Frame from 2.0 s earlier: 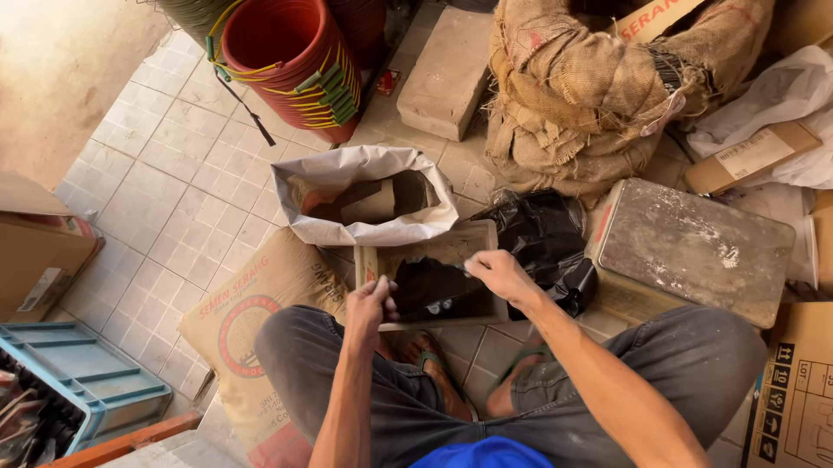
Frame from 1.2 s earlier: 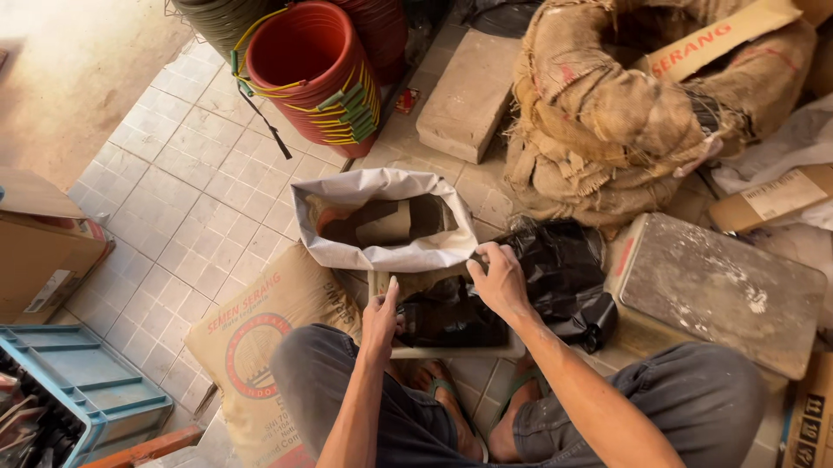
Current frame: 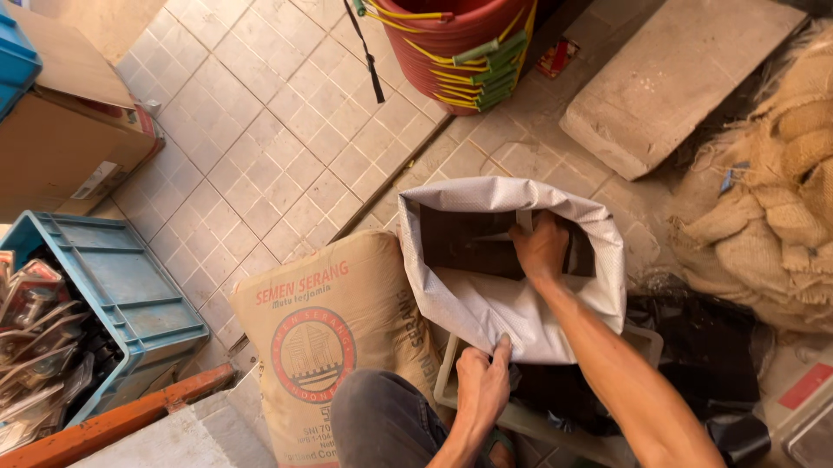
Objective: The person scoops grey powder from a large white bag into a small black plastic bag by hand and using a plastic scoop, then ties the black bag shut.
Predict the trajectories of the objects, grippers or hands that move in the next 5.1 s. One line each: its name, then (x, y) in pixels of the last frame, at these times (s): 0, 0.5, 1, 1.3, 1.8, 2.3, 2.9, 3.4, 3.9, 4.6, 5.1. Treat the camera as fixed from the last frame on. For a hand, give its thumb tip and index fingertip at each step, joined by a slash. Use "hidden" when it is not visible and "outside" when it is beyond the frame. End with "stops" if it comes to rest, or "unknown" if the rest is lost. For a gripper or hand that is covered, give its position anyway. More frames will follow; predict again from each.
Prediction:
small black plastic bag: (553, 393) (549, 395) (556, 387) (554, 377) (534, 376) (520, 356) (531, 348) (541, 355) (767, 438) outside outside
white plastic scoop: (501, 231) (450, 231) (467, 245) (533, 278) (611, 411) (585, 402) (734, 428) outside outside outside outside
left hand: (508, 345)/(486, 383) (512, 346)/(492, 388) (510, 348)/(495, 388) (508, 351)/(506, 378) (496, 367)/(516, 366) (490, 370)/(506, 360) (591, 407)/(559, 412) (610, 411)/(600, 408) outside outside outside
right hand: (516, 233)/(536, 234) (455, 245)/(468, 231) (493, 265)/(499, 255) (572, 312)/(584, 304) (638, 437)/(674, 435) (597, 441)/(601, 437) outside outside outside outside outside

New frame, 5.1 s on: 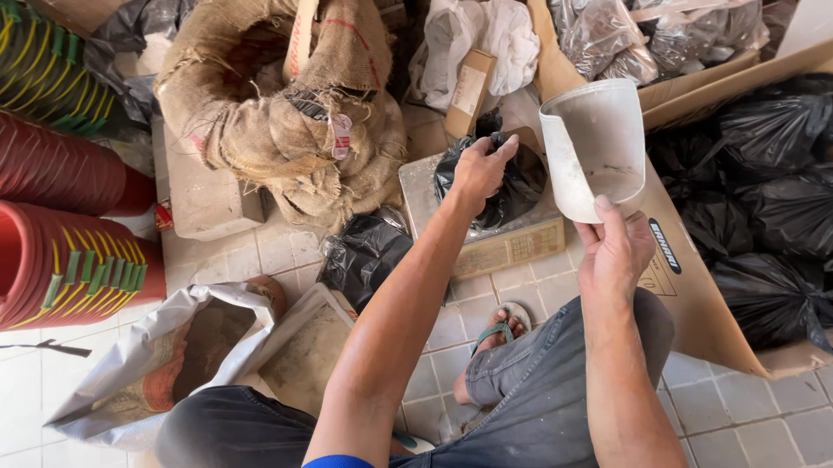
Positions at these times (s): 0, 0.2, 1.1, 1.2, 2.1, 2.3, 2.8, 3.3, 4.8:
small black plastic bag: (492, 185) (486, 187) (472, 198) (472, 198) (472, 198) (472, 198) hidden hidden (483, 185)
white plastic scoop: (594, 149) (582, 148) (488, 152) (449, 163) (222, 318) (214, 322) (205, 334) (201, 346) (572, 165)
left hand: (522, 143)/(504, 148) (503, 152)/(484, 157) (411, 202)/(416, 200) (362, 234)/(372, 232) (137, 428)/(105, 426) (108, 433)/(77, 421) (123, 434)/(91, 414) (120, 432)/(88, 419) (478, 154)/(477, 158)
right hand: (600, 203)/(616, 203) (590, 199)/(606, 200) (515, 206)/(537, 214) (483, 214)/(505, 215) (228, 327)/(239, 309) (218, 330)/(231, 314) (210, 336)/(229, 320) (203, 344)/(231, 322) (624, 205)/(625, 196)

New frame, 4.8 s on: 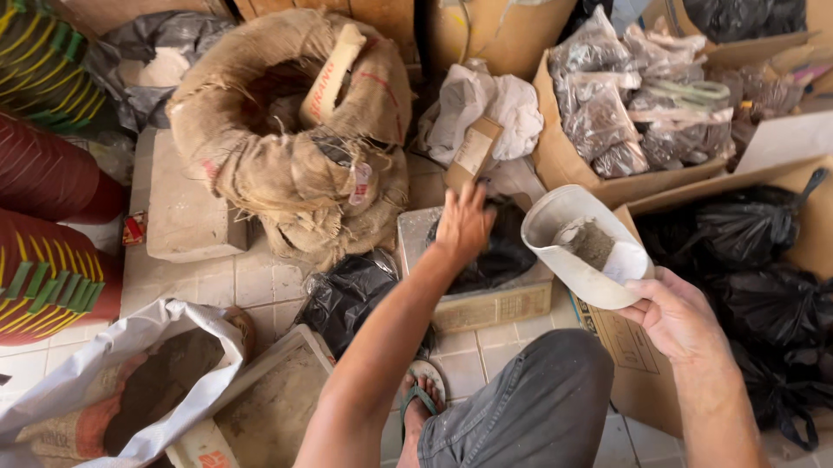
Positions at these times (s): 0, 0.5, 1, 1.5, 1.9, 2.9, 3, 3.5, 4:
small black plastic bag: (492, 250) (473, 234) (470, 244) (481, 253) (477, 256) (458, 274) stops
white plastic scoop: (586, 247) (521, 271) (536, 265) (512, 244) (522, 226) (527, 259) (473, 288) (170, 369) (150, 400)
left hand: (496, 222)/(491, 224) (592, 208)/(591, 216) (540, 253)/(548, 243) (449, 259)/(449, 266) (448, 243)/(442, 247) (407, 253)/(405, 221) (363, 252)/(350, 222) (59, 444)/(41, 433) (330, 315)/(323, 305)
right hand: (634, 293)/(634, 284) (545, 299)/(560, 300) (532, 277)/(545, 288) (518, 255)/(540, 248) (537, 254)/(552, 236) (561, 297)/(594, 304) (506, 329)/(533, 323) (175, 401)/(196, 384) (445, 253)/(451, 253)

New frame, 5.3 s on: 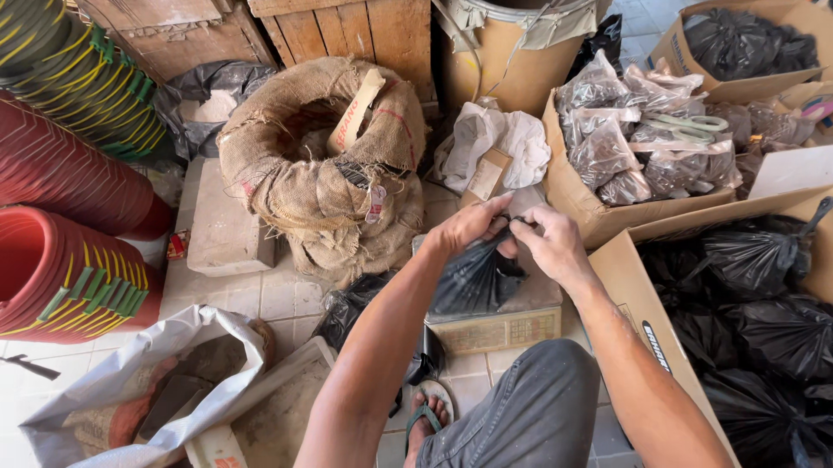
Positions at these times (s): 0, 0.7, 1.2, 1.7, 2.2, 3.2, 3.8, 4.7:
small black plastic bag: (474, 276) (492, 267) (491, 268) (473, 258) (478, 264) (478, 261) (477, 259) (487, 258)
left hand: (511, 206)/(508, 233) (490, 242)/(484, 241) (489, 243)/(485, 244) (487, 228)/(481, 234) (464, 224)/(461, 228) (497, 264)/(499, 241) (483, 255)/(479, 270) (488, 257)/(474, 262)
right hand: (512, 231)/(524, 234) (499, 221)/(497, 233) (508, 244)/(499, 240) (492, 268)/(501, 271) (506, 344)/(510, 350) (497, 251)/(503, 248) (488, 250)/(486, 260) (481, 256)/(477, 250)

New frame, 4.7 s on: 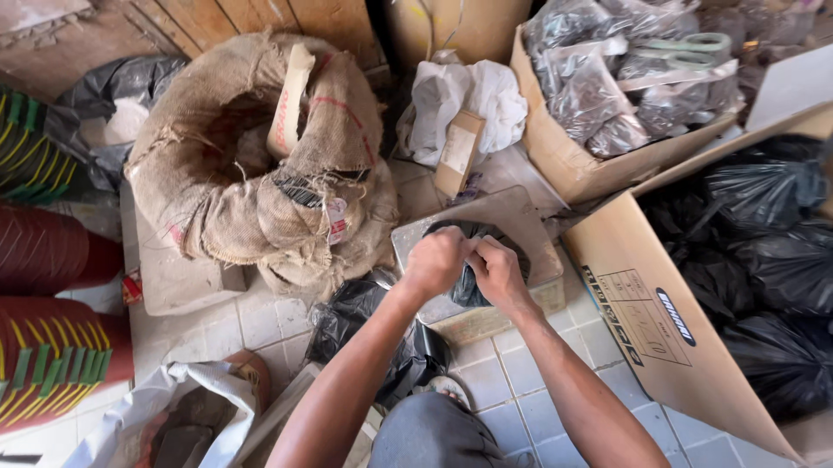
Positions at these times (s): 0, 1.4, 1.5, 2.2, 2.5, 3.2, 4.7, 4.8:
small black plastic bag: (475, 264) (700, 211) (689, 220) hidden hidden hidden hidden hidden
left hand: (474, 250)/(460, 256) (279, 407)/(288, 418) (276, 416)/(284, 435) outside outside outside (316, 466)/(304, 458) (320, 463)/(307, 456)
right hand: (466, 250)/(460, 243) (731, 112)/(716, 119) (691, 135)/(704, 129) (283, 377)/(288, 372) (360, 365)/(375, 322) (369, 361)/(364, 355) (374, 396)/(387, 381) (370, 398)/(385, 383)

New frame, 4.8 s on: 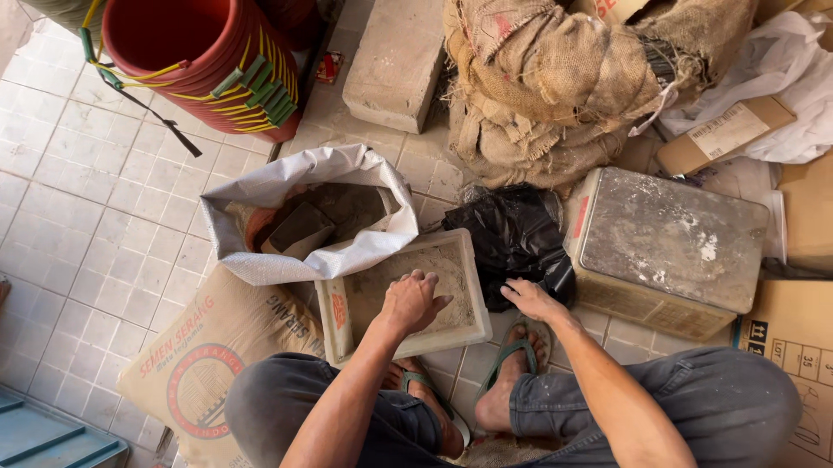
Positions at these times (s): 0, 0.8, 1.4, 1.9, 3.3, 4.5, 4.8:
small black plastic bag: hidden (547, 279) (517, 215) (457, 260) (396, 278) (432, 321) (424, 296)
left hand: (449, 307)/(434, 294) (460, 306)/(443, 291) (497, 308)/(486, 269) (432, 245)/(441, 255) (378, 284)/(389, 300) (379, 340)/(381, 320) (361, 333)/(365, 302)
right hand: (499, 289)/(506, 286) (511, 299)/(524, 294) (550, 232)/(546, 240) (456, 307)/(479, 249) (410, 299)/(428, 302) (460, 255)/(469, 244) (422, 346)/(407, 303)

